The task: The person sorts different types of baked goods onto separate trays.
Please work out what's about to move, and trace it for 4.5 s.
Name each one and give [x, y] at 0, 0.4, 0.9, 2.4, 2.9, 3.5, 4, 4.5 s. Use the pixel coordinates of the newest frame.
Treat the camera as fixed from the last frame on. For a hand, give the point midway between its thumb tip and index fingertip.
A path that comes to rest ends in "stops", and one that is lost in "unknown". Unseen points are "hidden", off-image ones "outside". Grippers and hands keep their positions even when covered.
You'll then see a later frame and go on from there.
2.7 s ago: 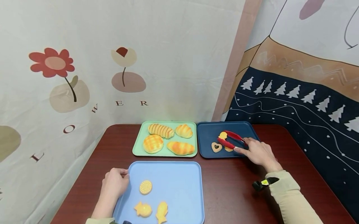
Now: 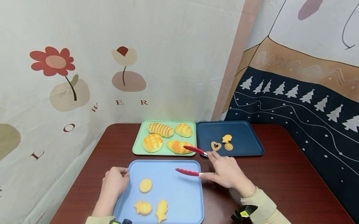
red and steel tongs: [204, 165] [194, 169] [183, 173] [168, 184] [170, 181] [181, 168] [192, 161] [204, 154]
round yellow cookie: [146, 185] [146, 185] [146, 185] [145, 186] [147, 183] [158, 167] [170, 158] [184, 148]
right hand: [197, 164] [188, 170] [177, 174] [161, 185] [163, 183] [174, 170] [186, 162] [199, 153]

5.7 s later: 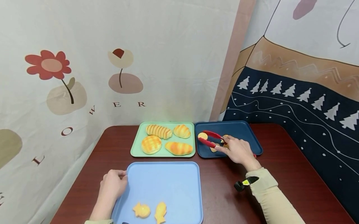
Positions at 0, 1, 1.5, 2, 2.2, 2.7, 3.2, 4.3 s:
red and steel tongs: [221, 143] [227, 142] [228, 142] [226, 147] [225, 148] [218, 154] [212, 160] [199, 180]
right hand: [214, 143] [220, 141] [221, 141] [220, 146] [219, 148] [212, 154] [206, 160] [192, 179]

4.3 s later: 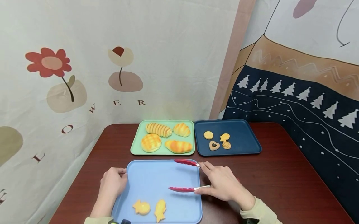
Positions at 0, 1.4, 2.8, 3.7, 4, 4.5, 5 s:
red and steel tongs: [199, 177] [187, 201] [188, 200] [193, 190] [197, 185] [206, 174] [215, 167]
long fish-shaped cookie: [160, 210] [160, 210] [165, 202] [170, 191] [175, 184] [184, 170] [193, 162]
right hand: [191, 177] [180, 201] [180, 202] [186, 193] [191, 188] [200, 175] [208, 168]

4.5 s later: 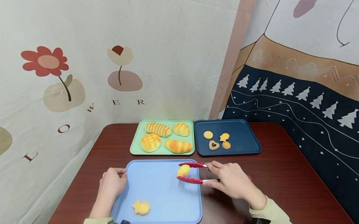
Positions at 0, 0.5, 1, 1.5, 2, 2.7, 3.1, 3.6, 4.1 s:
red and steel tongs: [206, 174] [215, 167] [224, 160] [235, 153] [247, 149] [256, 149] [258, 150] stops
long fish-shaped cookie: [183, 170] [192, 162] [203, 152] [215, 145] [228, 140] [239, 139] [242, 141] [242, 143] [243, 144]
right hand: [200, 176] [208, 168] [219, 160] [231, 154] [243, 149] [252, 149] [253, 150] stops

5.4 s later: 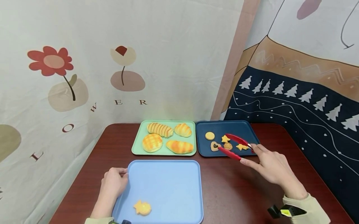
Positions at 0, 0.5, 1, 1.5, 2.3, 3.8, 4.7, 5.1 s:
red and steel tongs: [247, 153] [233, 159] [219, 167] [207, 174] [184, 188] [170, 200] [171, 200] [178, 193]
pineapple-shaped cookie: [143, 208] [143, 208] [143, 208] [143, 208] [143, 208] [143, 208] [143, 205] [149, 196]
right hand: [242, 153] [227, 159] [214, 168] [201, 175] [177, 188] [164, 202] [164, 204] [170, 195]

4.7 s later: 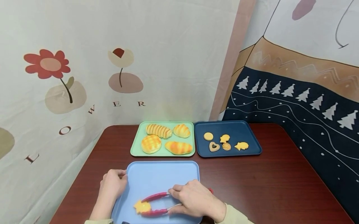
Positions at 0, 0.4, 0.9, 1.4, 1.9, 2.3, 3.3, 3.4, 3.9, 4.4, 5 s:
red and steel tongs: [171, 202] [177, 194] [191, 175] [206, 166] [222, 157] [231, 151] [248, 144] [249, 144] [254, 144] stops
pineapple-shaped cookie: [142, 207] [149, 198] [164, 173] [181, 161] [197, 149] [208, 143] [228, 134] [229, 134] [235, 134] [238, 134] [237, 136]
right hand: [164, 206] [169, 197] [184, 178] [201, 168] [216, 157] [227, 151] [244, 145] [245, 144] [249, 144] stops

